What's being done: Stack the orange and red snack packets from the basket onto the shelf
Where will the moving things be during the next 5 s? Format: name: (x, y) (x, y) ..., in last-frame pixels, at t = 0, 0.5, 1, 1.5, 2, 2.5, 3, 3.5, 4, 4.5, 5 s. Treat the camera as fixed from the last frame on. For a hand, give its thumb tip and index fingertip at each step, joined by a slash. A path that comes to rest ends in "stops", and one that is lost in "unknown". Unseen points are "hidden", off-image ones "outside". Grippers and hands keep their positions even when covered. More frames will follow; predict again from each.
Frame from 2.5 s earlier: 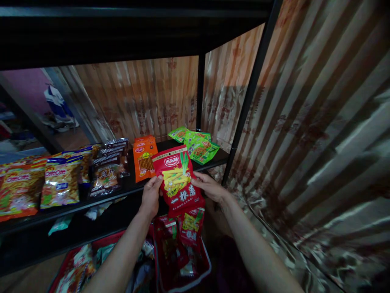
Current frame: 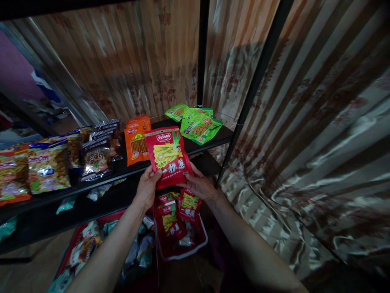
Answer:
red snack packet: (168, 157) (171, 154) (169, 155) (167, 158) (167, 157) (145, 170) (159, 181) (159, 178) (165, 171) stops
left hand: (164, 169)/(162, 163) (169, 179)/(164, 170) (165, 181)/(161, 174) (164, 185)/(159, 179) (161, 184)/(152, 172) (154, 189)/(150, 182) (156, 189)/(158, 185) (144, 167)/(145, 166) (151, 174)/(153, 174) (157, 179)/(157, 179) (155, 175)/(156, 175)
right hand: (186, 176)/(183, 160) (186, 177)/(187, 156) (186, 180)/(184, 158) (188, 174)/(182, 161) (187, 173)/(182, 162) (175, 214)/(165, 198) (181, 184)/(175, 179) (182, 181)/(177, 174) (186, 176)/(182, 171) (187, 176)/(182, 171) (189, 176)/(182, 175)

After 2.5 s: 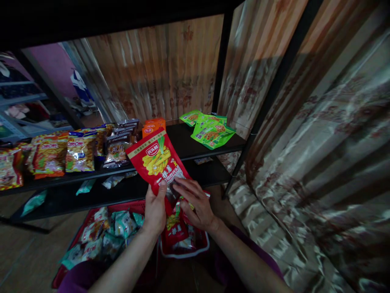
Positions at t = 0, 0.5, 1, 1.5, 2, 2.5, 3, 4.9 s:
red snack packet: (160, 163) (170, 176) (170, 173) (176, 168) (177, 167) (176, 167) (172, 163) (195, 153)
left hand: (166, 180)/(162, 174) (167, 181)/(168, 179) (159, 161)/(159, 161) (164, 168)/(165, 169) (168, 173)/(168, 174) (167, 170)/(168, 170) (162, 166)/(162, 168) (190, 164)/(187, 161)
right hand: (182, 204)/(175, 188) (189, 182)/(184, 177) (191, 179)/(186, 173) (195, 175)/(191, 170) (196, 175)/(191, 171) (197, 175)/(191, 174) (195, 177)/(190, 173) (210, 166)/(203, 165)

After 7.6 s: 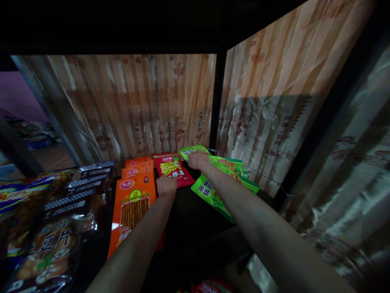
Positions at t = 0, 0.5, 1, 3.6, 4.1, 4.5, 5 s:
right hand: (190, 161)/(189, 157) (178, 167)/(177, 168) (181, 170)/(179, 169) outside outside outside outside

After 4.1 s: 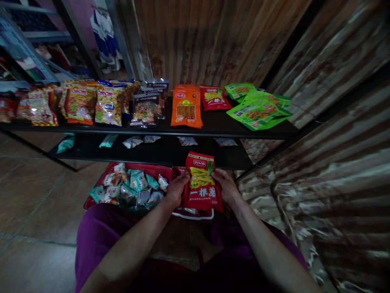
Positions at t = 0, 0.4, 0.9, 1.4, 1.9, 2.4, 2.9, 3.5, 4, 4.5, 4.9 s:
red snack packet: (202, 182) (201, 183) (201, 180) (195, 171) (193, 170) (194, 170) (194, 172) (196, 170) stops
left hand: (192, 175)/(191, 175) (189, 176)/(189, 179) (189, 172)/(187, 173) (183, 166)/(183, 167) (181, 166)/(182, 167) (186, 179)/(184, 178) unknown
right hand: (212, 174)/(216, 170) (212, 172)/(210, 172) (214, 170)/(211, 169) (211, 169)/(206, 168) (209, 175)/(206, 173) (211, 177)/(206, 174) (214, 187)/(208, 183) (212, 192)/(206, 181) (211, 190)/(207, 177) (211, 193)/(206, 180) (214, 192)/(209, 180)

